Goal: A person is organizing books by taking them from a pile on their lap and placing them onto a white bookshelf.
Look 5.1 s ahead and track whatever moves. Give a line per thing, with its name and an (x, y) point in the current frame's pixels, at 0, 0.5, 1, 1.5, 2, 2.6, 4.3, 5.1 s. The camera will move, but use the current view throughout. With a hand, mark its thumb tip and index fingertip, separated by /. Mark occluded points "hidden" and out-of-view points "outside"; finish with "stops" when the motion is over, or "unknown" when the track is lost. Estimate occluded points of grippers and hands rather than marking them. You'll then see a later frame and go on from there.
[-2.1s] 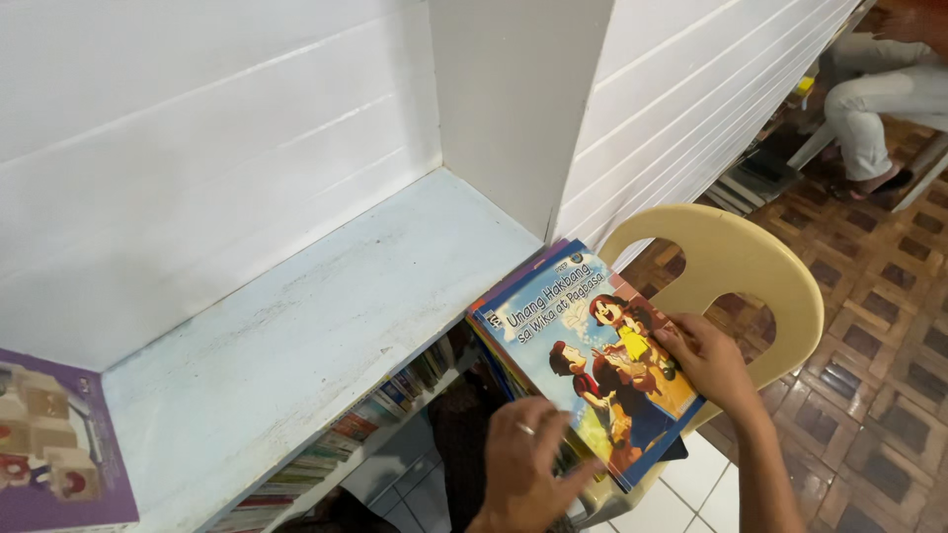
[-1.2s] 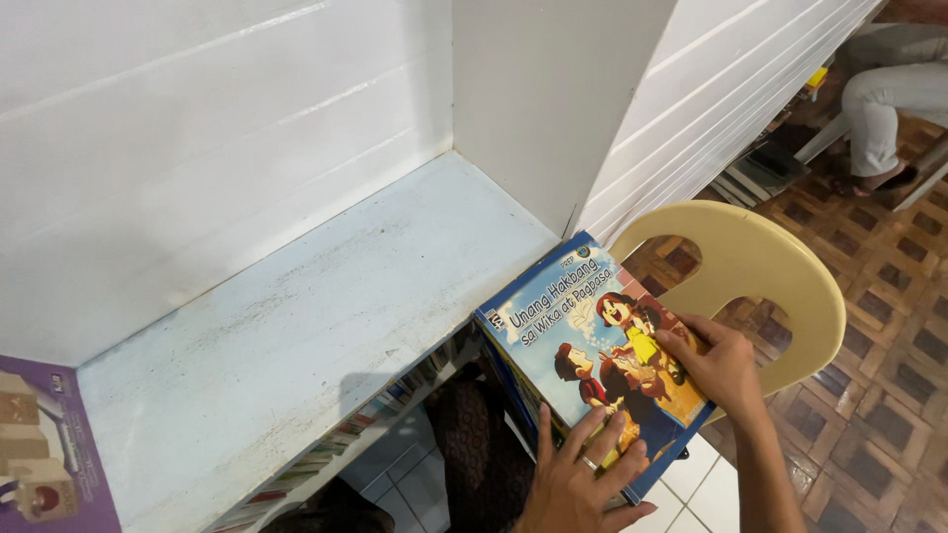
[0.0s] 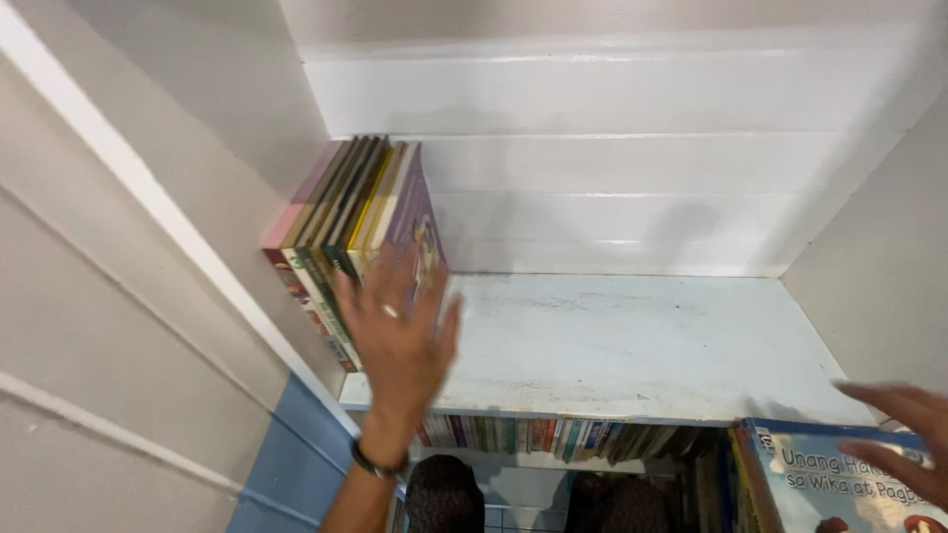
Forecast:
purple Reading and Phonics book: (421, 244) (406, 263) (468, 307) (566, 334) (565, 334) (810, 484) (858, 496) outside
left hand: (460, 291)/(438, 255) (401, 264)/(384, 240) (400, 306)/(392, 277) (490, 276)/(479, 236) (487, 367)/(493, 351) outside/(712, 531) (543, 411)/(539, 366) (363, 264)/(343, 235)
right hand: (844, 445)/(842, 377) (470, 248)/(401, 202) (531, 256)/(536, 244) (644, 291)/(644, 276) (629, 367)/(614, 360) outside/(934, 522) (890, 496)/(895, 438) (581, 389)/(559, 338)

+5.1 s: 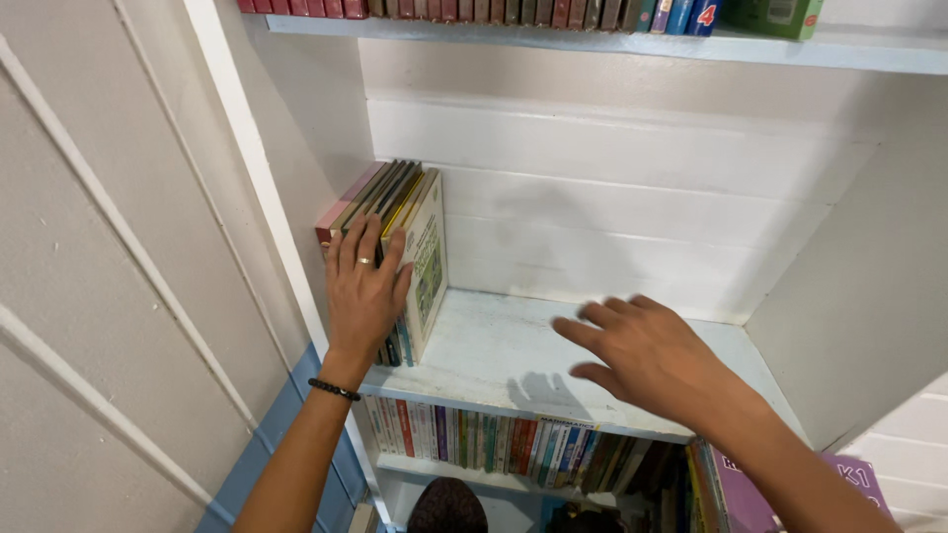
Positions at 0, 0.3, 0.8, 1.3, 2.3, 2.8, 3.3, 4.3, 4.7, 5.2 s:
white and green Rainbows in English book: (425, 266) (437, 264) (505, 309) (544, 328) (564, 429) outside outside stops
yellow, teal and red Gabay book: hidden (422, 234) (422, 234) (422, 234) (422, 234) (422, 234) (422, 234) (422, 234) (422, 234) (430, 278)
left hand: (410, 258)/(400, 231) (417, 300)/(414, 273) (439, 278)/(428, 257) (482, 303)/(475, 288) unknown
right hand: (575, 369)/(561, 328) (493, 299)/(454, 245) (560, 267)/(554, 252) (583, 300)/(591, 292) (656, 483)/(659, 475) outside outside (627, 427)/(619, 392) (468, 339)/(458, 306) (471, 239)/(459, 221)

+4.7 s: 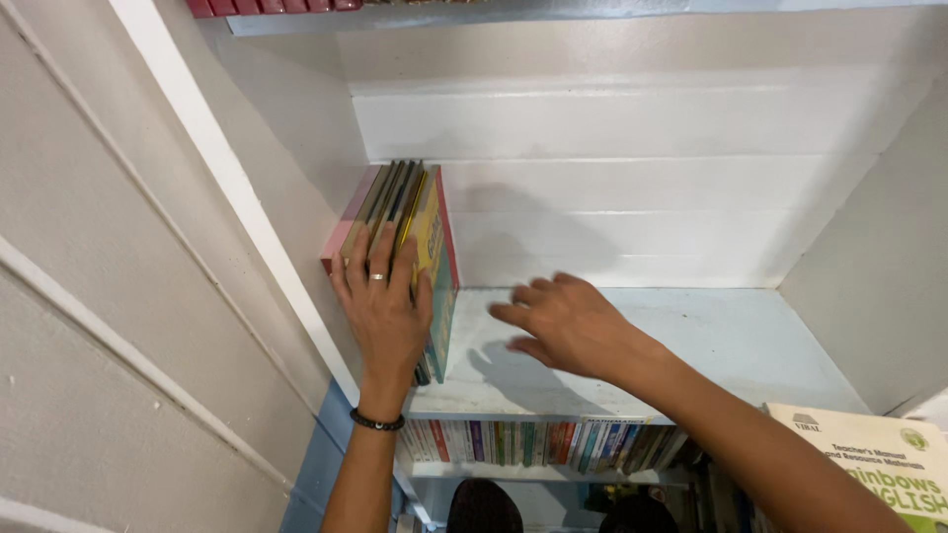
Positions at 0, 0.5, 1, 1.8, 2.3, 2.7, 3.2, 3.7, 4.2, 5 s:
yellow, teal and red Gabay book: (437, 271) (462, 287) (560, 305) (560, 307) (565, 311) (748, 425) outside outside outside outside
left hand: (422, 265)/(414, 239) (449, 328)/(441, 306) (492, 269)/(473, 230) (490, 338)/(492, 327) (492, 351)/(490, 341) (667, 471)/(652, 475) outside outside outside (422, 270)/(404, 244)
right hand: (513, 349)/(496, 314) (497, 236)/(481, 219) (629, 270)/(622, 249) (598, 351)/(592, 346) (623, 356)/(615, 344) (869, 489)/(863, 473) outside outside outside (546, 448)/(529, 416)

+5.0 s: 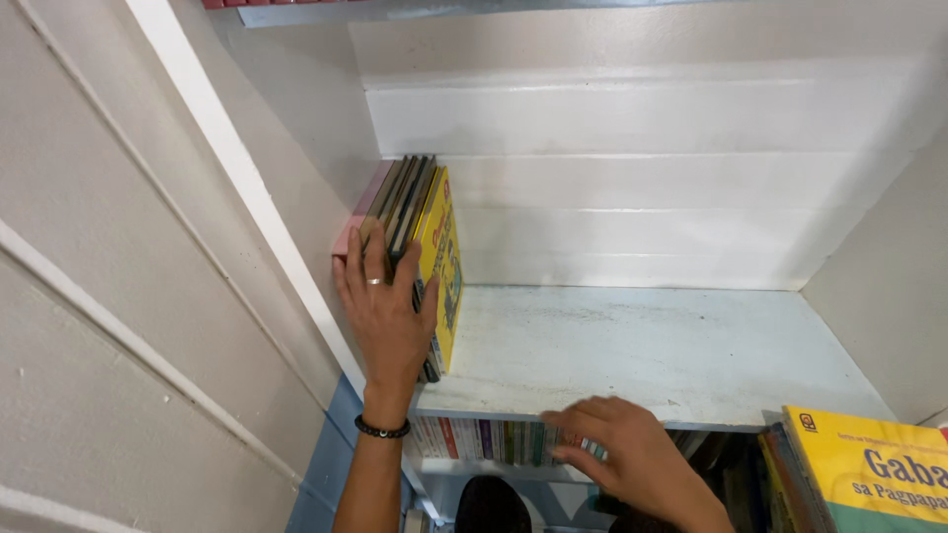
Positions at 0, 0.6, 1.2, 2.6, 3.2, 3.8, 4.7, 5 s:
yellow Disney's Wonderful World of Knowledge book: (443, 266) (462, 292) (574, 316) (844, 442) outside outside stops
left hand: (433, 271)/(417, 245) (415, 348)/(398, 343) (515, 274)/(501, 241) (732, 486)/(717, 479) outside outside (411, 251)/(401, 230) (415, 273)/(405, 247)
right hand: (553, 450)/(537, 417) (491, 252)/(490, 214) (632, 287)/(624, 276) outside outside outside (540, 429)/(538, 405) (473, 269)/(446, 225)

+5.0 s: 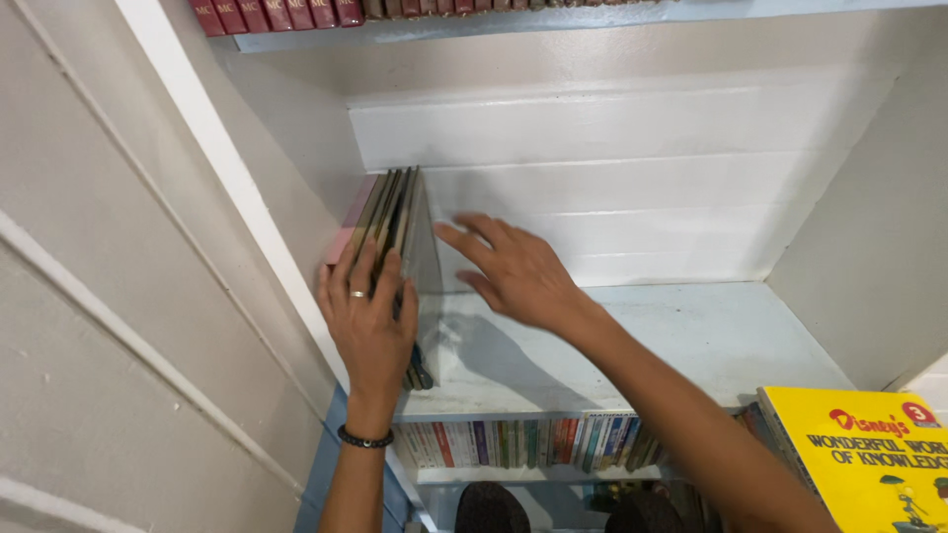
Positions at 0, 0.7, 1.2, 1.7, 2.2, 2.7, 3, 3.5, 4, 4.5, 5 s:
dark Mathematics book: (424, 274) (534, 308) (569, 313) (566, 316) (565, 321) (753, 385) (923, 500) (921, 524) (923, 490) (865, 449) (865, 449)
left hand: (408, 279)/(398, 254) (473, 288)/(462, 256) (521, 336)/(511, 314) (504, 360)/(508, 347) (503, 369)/(506, 354) (662, 456)/(645, 470) outside outside outside (684, 480)/(690, 444) (403, 266)/(390, 233)
right hand: (463, 271)/(437, 230) (611, 271)/(612, 249) (654, 302)/(639, 299) (636, 348)/(618, 336) (648, 367)/(628, 348) (898, 443)/(893, 458) outside outside outside (741, 518)/(748, 489) (582, 436)/(583, 413)

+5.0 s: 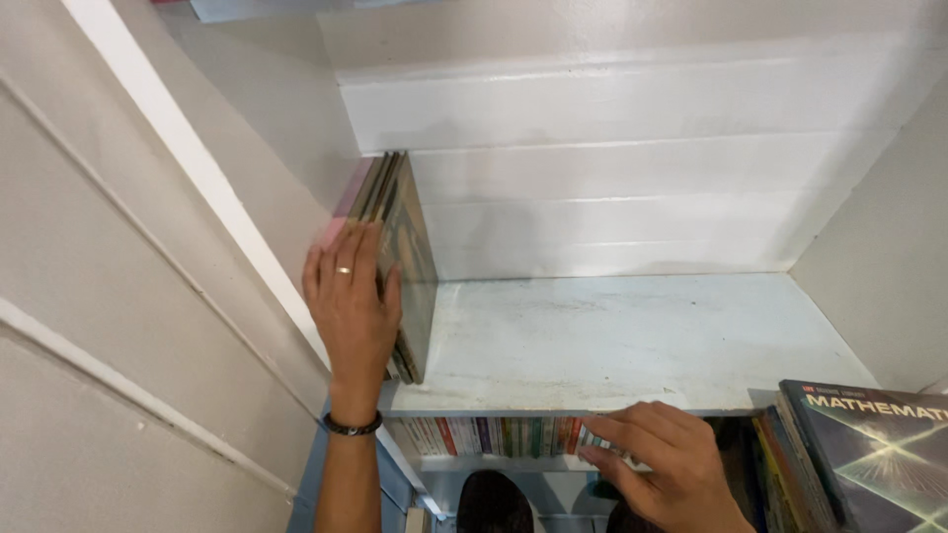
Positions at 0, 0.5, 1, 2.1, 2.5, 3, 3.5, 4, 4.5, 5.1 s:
brown The Engineer book: (412, 266) (407, 268) (423, 289) (557, 307) (561, 307) (561, 307) (622, 408) outside outside outside
left hand: (391, 261)/(375, 225) (387, 275)/(365, 252) (362, 342)/(350, 322) (472, 340)/(481, 362) (475, 343)/(478, 370) (475, 344)/(479, 369) (544, 446)/(535, 491) outside outside outside
right hand: (582, 450)/(584, 426) (444, 295)/(425, 262) (468, 232)/(437, 189) (640, 333)/(650, 323) (631, 341)/(639, 363) (632, 343)/(633, 321) (772, 461)/(742, 452) outside outside outside

